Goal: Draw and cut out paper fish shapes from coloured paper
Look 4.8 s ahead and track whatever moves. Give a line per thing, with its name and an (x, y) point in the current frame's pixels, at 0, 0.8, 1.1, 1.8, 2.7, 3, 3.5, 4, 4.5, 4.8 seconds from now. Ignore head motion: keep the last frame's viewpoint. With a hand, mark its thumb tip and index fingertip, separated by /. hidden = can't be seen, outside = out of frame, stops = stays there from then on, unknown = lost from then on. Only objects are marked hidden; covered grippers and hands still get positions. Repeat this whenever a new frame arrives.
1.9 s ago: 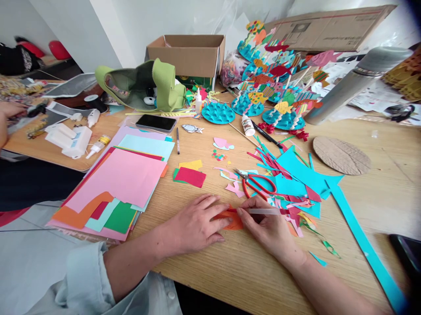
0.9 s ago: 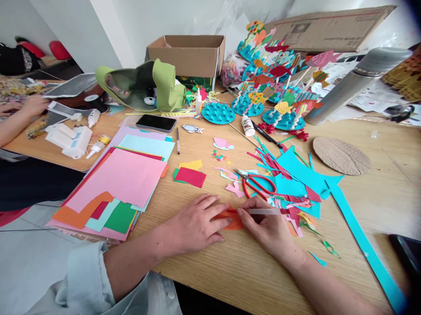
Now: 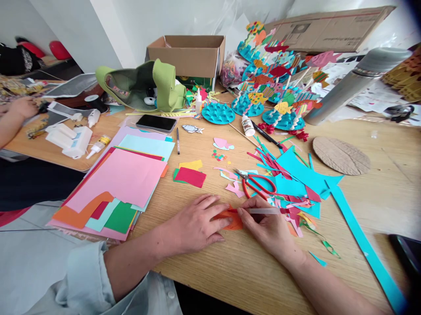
red and white marker pen: (255, 211) (254, 211) (253, 211) (253, 211) (258, 210) (265, 211) (273, 214) (277, 225) (275, 226) (273, 226)
left hand: (223, 239)/(232, 220) (223, 239)/(232, 220) (224, 239)/(233, 220) (224, 239)/(233, 220) (224, 239)/(232, 220) (224, 239)/(232, 221) (225, 232)/(231, 214) (220, 227)/(224, 207) (220, 228)/(224, 210) (220, 230)/(222, 210)
right hand: (238, 209)/(241, 213) (237, 208)/(240, 212) (237, 208)/(240, 213) (237, 208)/(239, 212) (241, 207)/(245, 212) (246, 207)/(250, 214) (252, 206)/(255, 211) (261, 208)/(250, 199) (258, 208)/(249, 202) (257, 206)/(248, 198)

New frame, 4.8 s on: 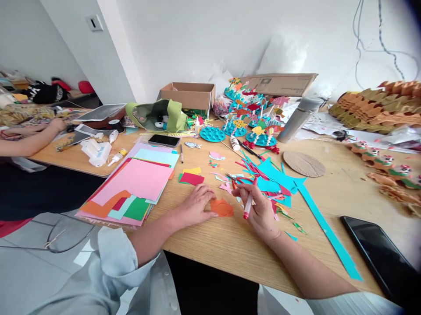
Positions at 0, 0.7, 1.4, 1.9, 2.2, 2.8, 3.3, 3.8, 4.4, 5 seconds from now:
small orange paper piece: (222, 208) (222, 245) (223, 260) (185, 208) (174, 162) (220, 176) (229, 170) (216, 174) (212, 171) (209, 168)
red and white marker pen: (250, 199) (236, 224) (235, 210) (215, 168) (211, 171) (208, 175) (205, 178) stops
red-handled scissors: (241, 183) (241, 183) (241, 183) hidden hidden hidden hidden (239, 186) (240, 184) (244, 161)
left hand: (217, 217)/(218, 201) (219, 253)/(216, 236) (219, 271)/(230, 266) (189, 208)/(192, 208) (174, 165)/(173, 159) (220, 179)/(228, 179) (221, 177)/(219, 159) (216, 170)/(214, 171) unknown
right hand: (241, 191)/(235, 188) (237, 219)/(225, 215) (236, 206)/(224, 201) (212, 172)/(213, 166) (213, 172)/(207, 170) (229, 172)/(226, 183) (233, 169)/(233, 179) (245, 183)/(246, 184) (245, 185)/(245, 187) (227, 165)/(235, 169)

